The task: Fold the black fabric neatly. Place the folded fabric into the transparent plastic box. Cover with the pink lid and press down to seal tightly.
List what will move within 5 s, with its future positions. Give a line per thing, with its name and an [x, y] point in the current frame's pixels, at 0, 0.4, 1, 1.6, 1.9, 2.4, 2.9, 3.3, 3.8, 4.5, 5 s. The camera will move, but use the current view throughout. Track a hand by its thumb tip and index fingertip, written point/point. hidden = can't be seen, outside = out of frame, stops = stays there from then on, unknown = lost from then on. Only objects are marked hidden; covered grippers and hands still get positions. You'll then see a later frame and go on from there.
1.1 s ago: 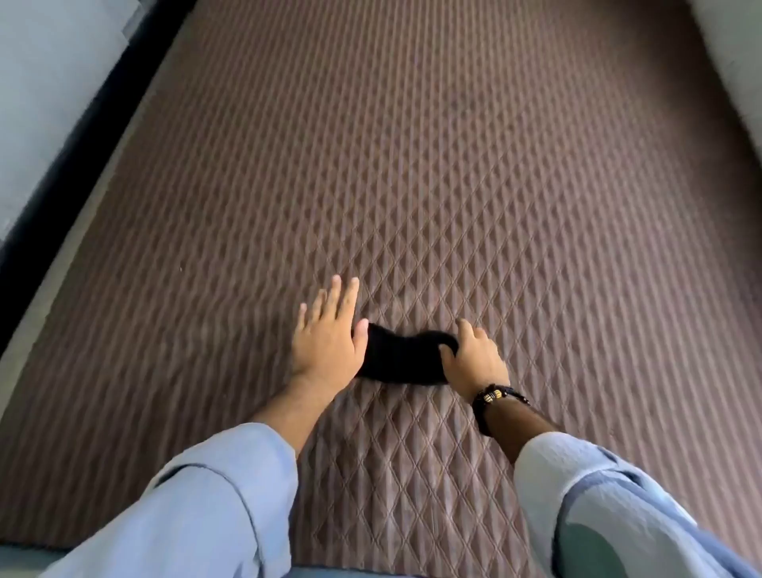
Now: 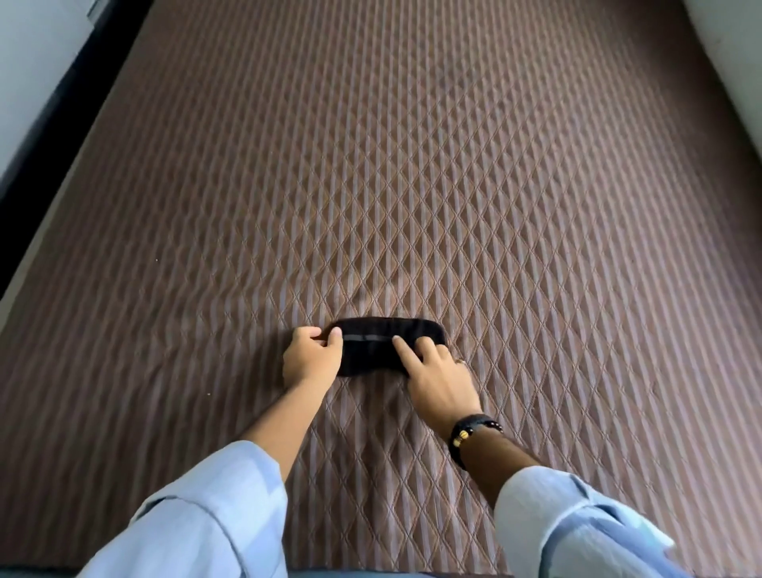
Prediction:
black fabric eye mask: [383, 344] [402, 345] [425, 347] [589, 349] hidden hidden hidden hidden hidden hidden hidden
left hand: [331, 330]/[320, 332] [374, 319]/[367, 316] [421, 350]/[427, 334] [576, 342]/[574, 338] unknown
right hand: [421, 376]/[406, 338] [443, 371]/[442, 339] [435, 342]/[440, 351] [644, 387]/[627, 399] unknown

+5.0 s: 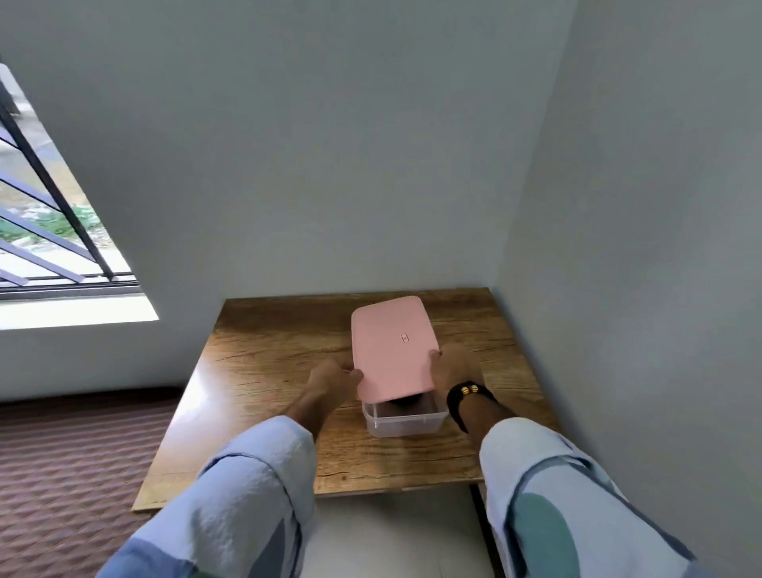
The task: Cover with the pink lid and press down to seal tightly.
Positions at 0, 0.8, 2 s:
pink plastic lid: [395, 348] [400, 362] [401, 374]
left hand: [358, 371]/[361, 371] [367, 367]/[360, 361] [372, 369]/[361, 350]
right hand: [436, 348]/[438, 362] [439, 363]/[439, 366] [438, 370]/[441, 369]

